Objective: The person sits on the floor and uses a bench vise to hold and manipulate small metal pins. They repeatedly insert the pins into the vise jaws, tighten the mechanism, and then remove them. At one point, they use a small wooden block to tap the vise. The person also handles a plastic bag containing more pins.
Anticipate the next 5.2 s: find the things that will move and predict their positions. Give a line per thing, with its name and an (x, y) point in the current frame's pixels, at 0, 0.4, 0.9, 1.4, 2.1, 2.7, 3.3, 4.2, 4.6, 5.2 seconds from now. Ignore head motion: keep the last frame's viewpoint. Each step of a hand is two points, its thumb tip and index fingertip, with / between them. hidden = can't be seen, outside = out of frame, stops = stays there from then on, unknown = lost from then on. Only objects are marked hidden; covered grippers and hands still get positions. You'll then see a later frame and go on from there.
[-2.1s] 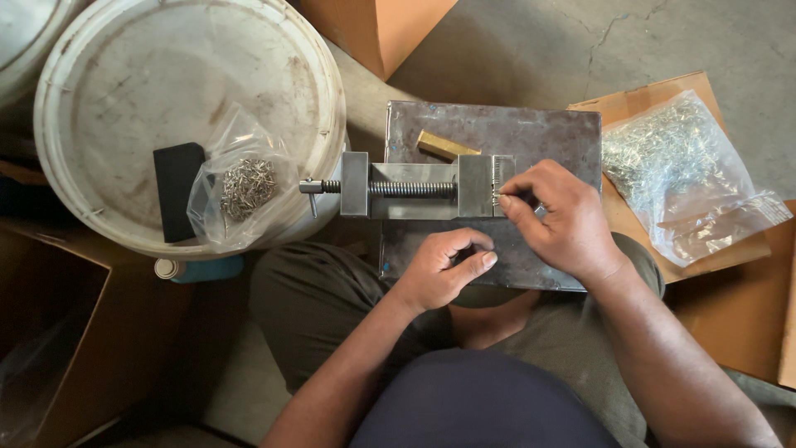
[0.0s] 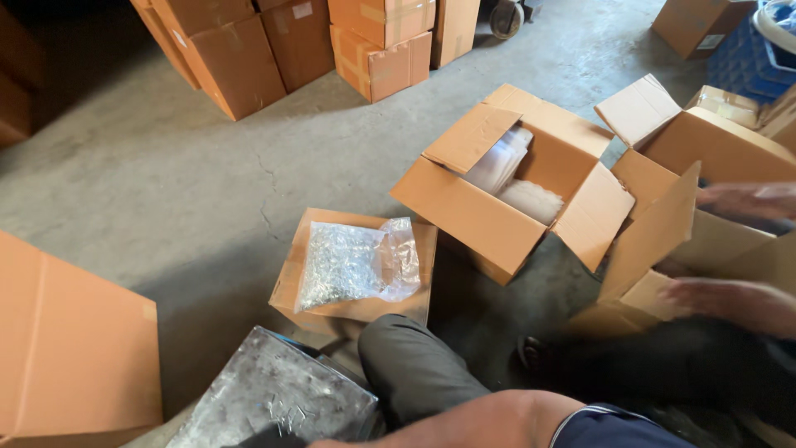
small metal pin: hidden hidden hidden hidden (296, 412) (297, 412) outside outside outside hidden
left hand: (307, 414)/(303, 417) (315, 426)/(319, 434) outside outside outside outside outside outside stops
right hand: (593, 308)/(565, 311) (314, 429)/(315, 422) outside outside (297, 381)/(295, 375) (301, 418)/(297, 407) outside outside outside (268, 433)/(260, 429)

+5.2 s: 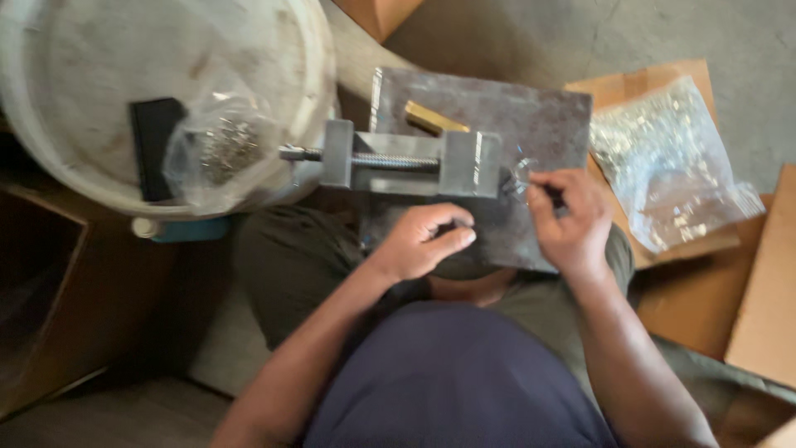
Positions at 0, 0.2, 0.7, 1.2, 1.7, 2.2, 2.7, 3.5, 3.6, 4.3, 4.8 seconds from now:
small metal pin: hidden (533, 197) (534, 197) (483, 239) (496, 212) (483, 188) hidden hidden hidden hidden hidden
small metal pin: hidden hidden hidden (531, 195) hidden hidden hidden (539, 192) (535, 202) (481, 233) (500, 211)
right hand: (532, 190)/(535, 181) (545, 205)/(549, 197) (532, 212)/(535, 203) (497, 239)/(491, 240) (498, 218)/(502, 210) (492, 190)/(495, 185) (512, 186)/(513, 175) (535, 208)/(538, 201) (535, 209)/(540, 204) (492, 233)/(489, 235) (501, 213)/(507, 208)

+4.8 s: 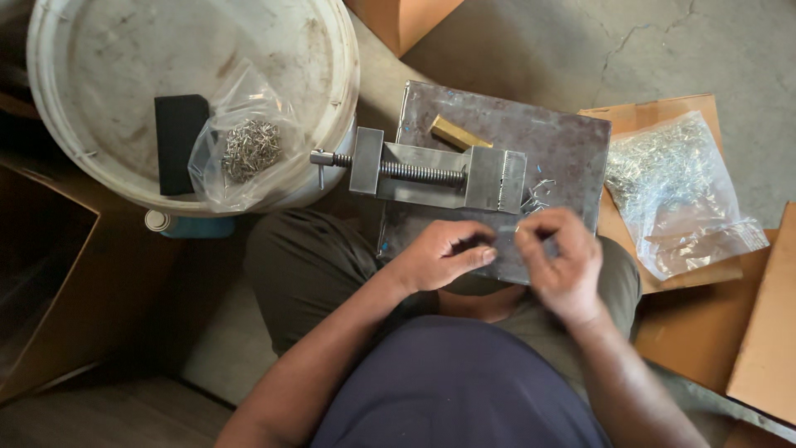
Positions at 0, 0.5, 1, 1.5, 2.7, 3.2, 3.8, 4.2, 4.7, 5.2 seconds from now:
small metal pin: (517, 228) (506, 205) (506, 203) hidden hidden hidden hidden hidden hidden hidden
small metal pin: hidden hidden hidden hidden (501, 251) (494, 243) (525, 212) (507, 211) stops
right hand: (519, 229)/(525, 225) (516, 208)/(521, 203) (521, 205)/(523, 196) (569, 190)/(572, 184) (509, 253)/(516, 245) (504, 245)/(510, 237) (528, 223)/(535, 216) (519, 214)/(524, 209) stops

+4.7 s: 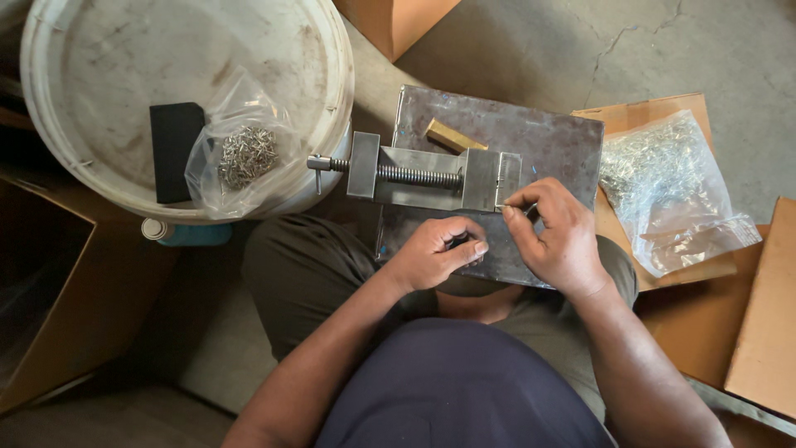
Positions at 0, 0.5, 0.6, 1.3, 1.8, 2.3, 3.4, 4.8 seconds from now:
small metal pin: hidden hidden hidden hidden hidden hidden (531, 238) (511, 227)
right hand: (509, 210)/(516, 205) (511, 209)/(517, 204) (511, 210)/(516, 204) (508, 205)/(513, 200) (502, 209)/(504, 203) (561, 205)/(563, 197) (538, 233)/(534, 235) (513, 230)/(519, 225)

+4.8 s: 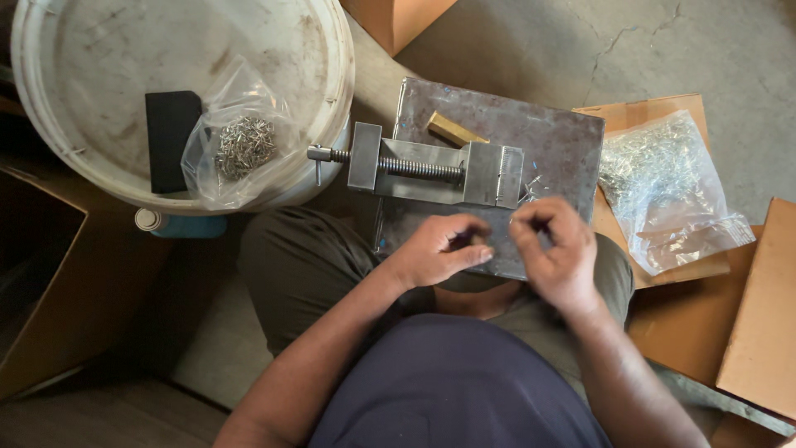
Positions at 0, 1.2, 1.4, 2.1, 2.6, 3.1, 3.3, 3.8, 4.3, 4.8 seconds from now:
small metal pin: hidden hidden hidden (521, 204) (509, 238) (489, 237) (485, 243) (485, 243) (485, 242) (492, 239)
left hand: (487, 253)/(488, 238) (485, 247)/(485, 238) (486, 248)/(484, 241) (486, 249)/(483, 241) (490, 253)/(488, 238) (482, 244)/(484, 227) (476, 244)/(478, 235) (473, 238)/(469, 245) (480, 240)/(474, 243) (487, 248)/(484, 247)
right hand: (515, 224)/(521, 218) (558, 199)/(561, 192) (549, 213)/(553, 205) (523, 211)/(530, 206) (521, 226)/(518, 229) (511, 230)/(506, 244) (527, 226)/(523, 236) (490, 243)/(492, 233) (493, 242)/(498, 238) (497, 244)/(503, 237)

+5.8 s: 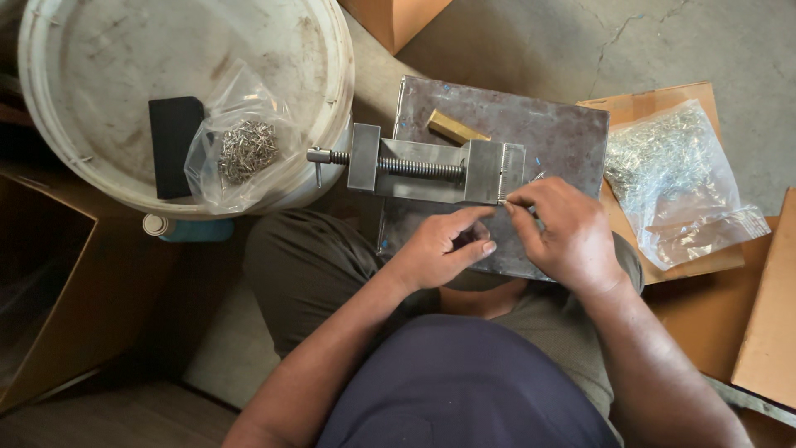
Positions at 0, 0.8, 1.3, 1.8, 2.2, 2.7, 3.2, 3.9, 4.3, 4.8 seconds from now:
small metal pin: hidden hidden (543, 199) (494, 246) (491, 235) (510, 204) (501, 198) hidden hidden hidden
small metal pin: hidden hidden hidden hidden hidden hidden hidden hidden (542, 174) (503, 233)
left hand: (490, 247)/(493, 215) (487, 250)/(488, 229) (489, 251)/(490, 231) (491, 250)/(487, 252) (487, 241)/(484, 245) (488, 247)/(488, 231) (489, 245)/(490, 231) (489, 250)/(491, 227) (490, 248)/(490, 230) (492, 247)/(491, 238)
right hand: (513, 209)/(515, 200) (565, 182)/(568, 173) (552, 208)/(554, 203) (505, 244)/(500, 246) (500, 241)/(503, 235) (521, 208)/(525, 201) (511, 206)/(511, 198) (574, 178)/(578, 169) (548, 176)/(553, 170) (520, 228)/(526, 225)

